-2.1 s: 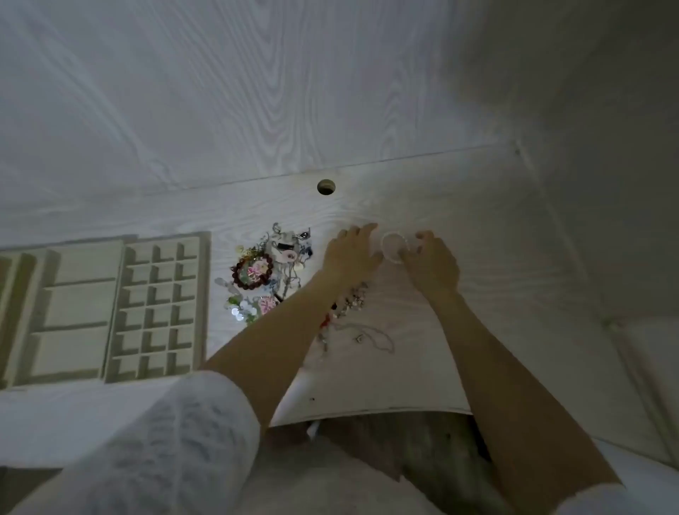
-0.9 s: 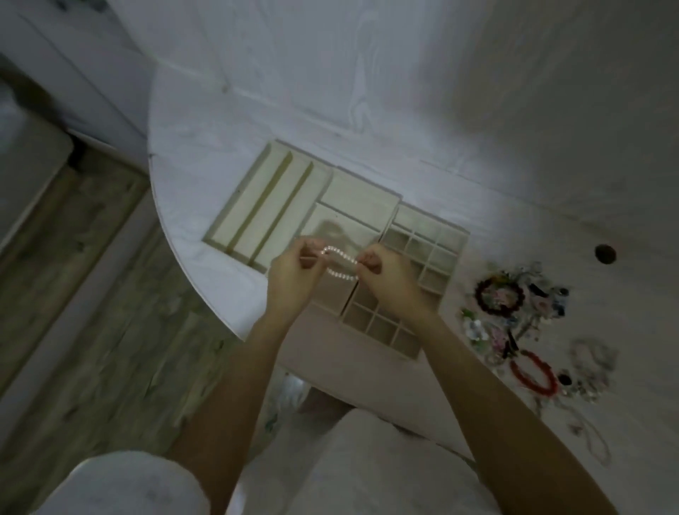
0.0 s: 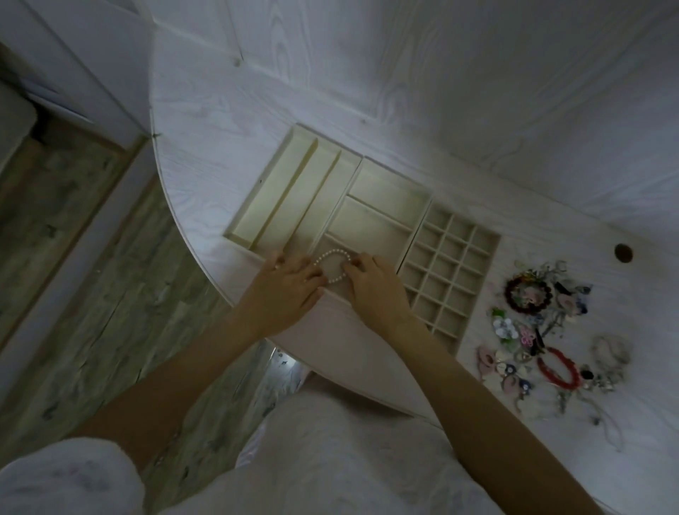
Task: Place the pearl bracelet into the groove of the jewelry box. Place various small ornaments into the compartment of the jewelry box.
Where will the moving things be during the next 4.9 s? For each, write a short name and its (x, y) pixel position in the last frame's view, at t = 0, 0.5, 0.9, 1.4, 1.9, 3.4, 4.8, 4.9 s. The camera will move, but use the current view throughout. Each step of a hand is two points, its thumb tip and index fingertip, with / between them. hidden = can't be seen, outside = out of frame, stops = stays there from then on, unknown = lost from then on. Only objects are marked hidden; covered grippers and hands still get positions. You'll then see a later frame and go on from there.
pink earring with cream bead: (510, 384) (510, 384) (510, 384) (511, 367) (512, 348) (448, 357) (457, 357) (457, 357)
left hand: (320, 282)/(318, 278) (320, 275)/(314, 272) (357, 296)/(363, 281) (435, 351)/(429, 350) (430, 351)/(429, 349) (431, 352)/(428, 338) (487, 393)/(492, 377) (499, 402)/(500, 381)
right hand: (356, 288)/(349, 275) (346, 288)/(345, 276) (401, 302)/(391, 286) (488, 358)/(495, 349) (496, 335)/(490, 335) (449, 346)/(440, 338) (521, 386)/(521, 380) (516, 385)/(517, 380)

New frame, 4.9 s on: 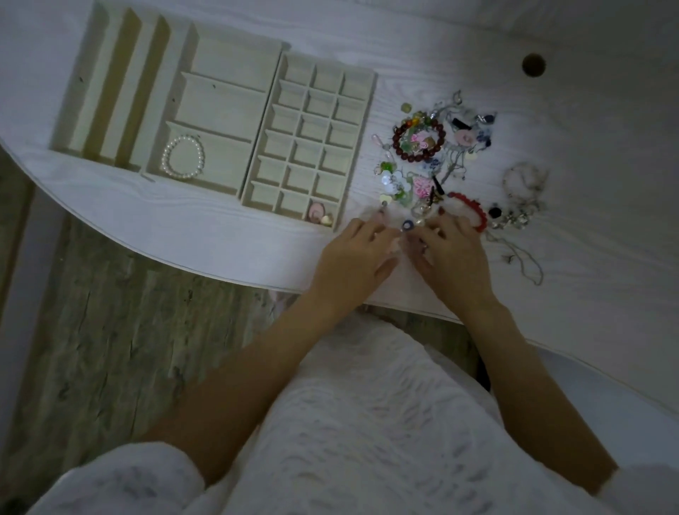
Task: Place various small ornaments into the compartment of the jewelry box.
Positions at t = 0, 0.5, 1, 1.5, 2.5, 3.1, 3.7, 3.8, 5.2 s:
pink earring with cream bead: (420, 221) (432, 205) (317, 208) stops
white flower earring with red center and blue stud: (386, 239) (386, 239) (386, 239) (386, 239) (386, 239) (386, 239) (386, 239) (386, 239) (294, 211)
left hand: (391, 258)/(391, 237) (387, 235)/(385, 215) (301, 215)/(297, 222) (292, 218)/(302, 205) (302, 230)/(313, 210) (299, 228)/(317, 210) (296, 229)/(313, 210) (301, 228)/(313, 215) (288, 203)/(286, 199)
right hand: (415, 240)/(418, 236) (435, 194)/(426, 208) (309, 208)/(318, 197) (332, 208)/(334, 206) (333, 204)/(344, 192) (339, 208)/(340, 210) (350, 208)/(344, 203) (384, 212)/(377, 206) (313, 200)/(312, 199)

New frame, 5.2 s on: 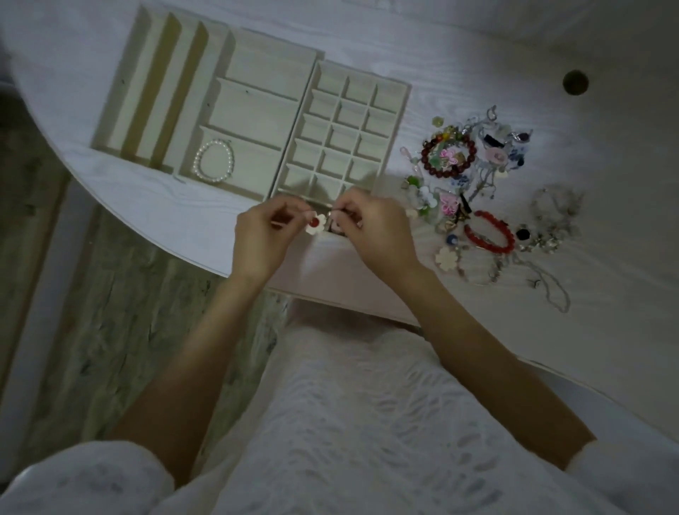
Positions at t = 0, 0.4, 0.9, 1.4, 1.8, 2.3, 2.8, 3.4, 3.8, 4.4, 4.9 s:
white flower earring with red center and blue stud: (447, 258) (447, 258) (447, 258) (447, 258) (447, 258) (447, 258) (447, 258) (447, 258) (447, 258) (450, 250) (317, 220)
left hand: (312, 214)/(311, 211) (306, 204)/(311, 201) (295, 231)/(311, 221) (294, 224)/(313, 207) (292, 224)/(306, 212) (295, 224)/(308, 213) (293, 227)/(308, 211) (293, 228)/(304, 211) (340, 254)/(352, 238) (341, 251)/(352, 232) (296, 222)/(301, 206)
right hand: (337, 212)/(336, 212) (329, 214)/(322, 204) (324, 215)/(319, 201) (322, 213)/(327, 211) (333, 211)/(325, 204) (332, 206)/(335, 209) (330, 204)/(329, 208) (366, 212)/(366, 210) (446, 277)/(456, 261) (453, 227)/(450, 228) (328, 217)/(329, 211)

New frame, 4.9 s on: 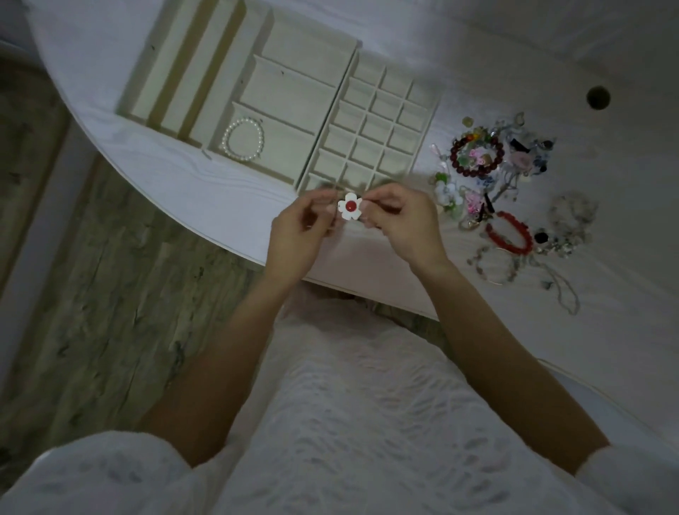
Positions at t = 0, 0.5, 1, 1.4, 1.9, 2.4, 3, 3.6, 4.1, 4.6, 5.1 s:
white flower earring with red center and blue stud: (350, 206) (344, 201) (343, 201) (339, 203) (344, 199) (341, 198) (342, 202) (334, 202) (341, 204) stops
left hand: (329, 206)/(334, 192) (321, 210)/(337, 177) (331, 196)/(330, 190) (329, 192)/(330, 190) (333, 185)/(334, 181) (338, 191)/(334, 187) (325, 183)/(326, 181) (323, 198)/(325, 190) (332, 200)/(333, 194) (339, 203)/(339, 189) (334, 204)/(335, 194)
right hand: (361, 205)/(362, 198) (369, 195)/(361, 194) (347, 202)/(349, 198) (343, 209)/(348, 210) (348, 213)/(354, 217) (343, 203)/(345, 207) (351, 194)/(354, 196) (343, 193)/(340, 191) (348, 210)/(349, 205) (349, 202)/(355, 195) (360, 194)/(362, 196)

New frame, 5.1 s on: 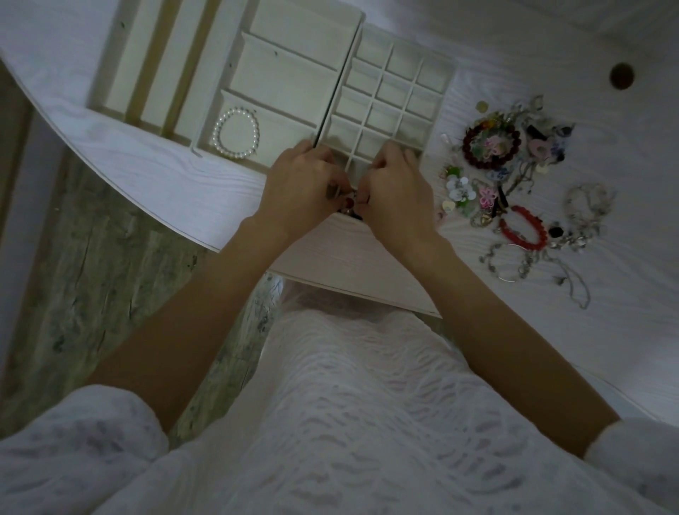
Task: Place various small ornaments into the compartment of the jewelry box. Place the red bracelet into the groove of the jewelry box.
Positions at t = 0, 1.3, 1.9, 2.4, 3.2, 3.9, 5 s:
red bead bracelet: (523, 228) (523, 228) (523, 228) (523, 228) (525, 230) (553, 223) (291, 146)
left hand: (340, 204)/(341, 193) (331, 199)/(340, 192) (331, 195)/(339, 186) (454, 223)/(459, 205) (485, 214)/(497, 191) (570, 206)/(554, 206) (276, 165)/(273, 142)
right hand: (368, 193)/(370, 194) (364, 199)/(366, 197) (392, 211)/(393, 200) (500, 264)/(514, 234) (549, 236)/(554, 226) (567, 218)/(565, 215) (298, 144)/(277, 125)

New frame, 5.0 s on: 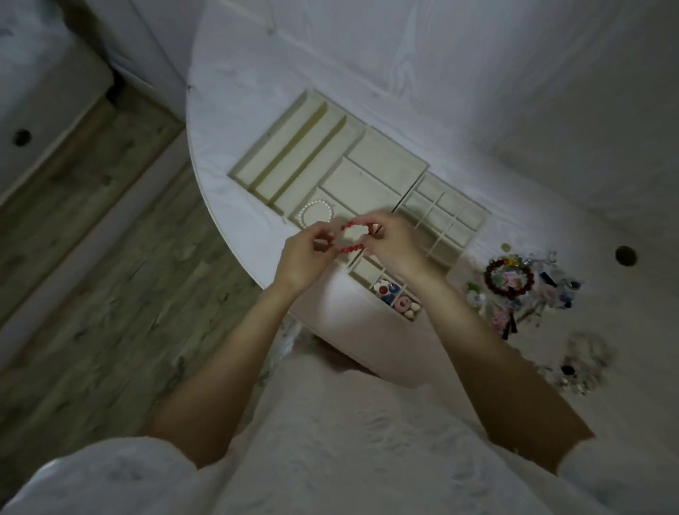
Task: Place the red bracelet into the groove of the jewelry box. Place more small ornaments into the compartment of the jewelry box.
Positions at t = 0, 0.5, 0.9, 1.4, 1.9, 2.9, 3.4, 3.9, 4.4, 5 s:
pale blue flower earring with green leaf: (477, 298) (477, 298) (477, 298) (477, 298) (477, 298) (477, 298) (467, 289) (425, 289) (418, 288) (420, 292)
left hand: (339, 246)/(343, 230) (321, 246)/(332, 234) (330, 230)/(336, 229) (323, 251)/(335, 248) (343, 255)/(342, 252) (397, 320)/(400, 288) (402, 324)/(404, 289) (414, 316)/(402, 284) (407, 307)/(402, 281) (412, 311)/(402, 280)
right hand: (360, 237)/(349, 220) (360, 244)/(357, 239) (340, 257)/(349, 257) (348, 239)/(353, 241) (364, 244)/(362, 233) (490, 308)/(489, 297) (463, 285)/(455, 277) (452, 289)/(444, 285) (429, 281)/(429, 282) (427, 284)/(425, 285)

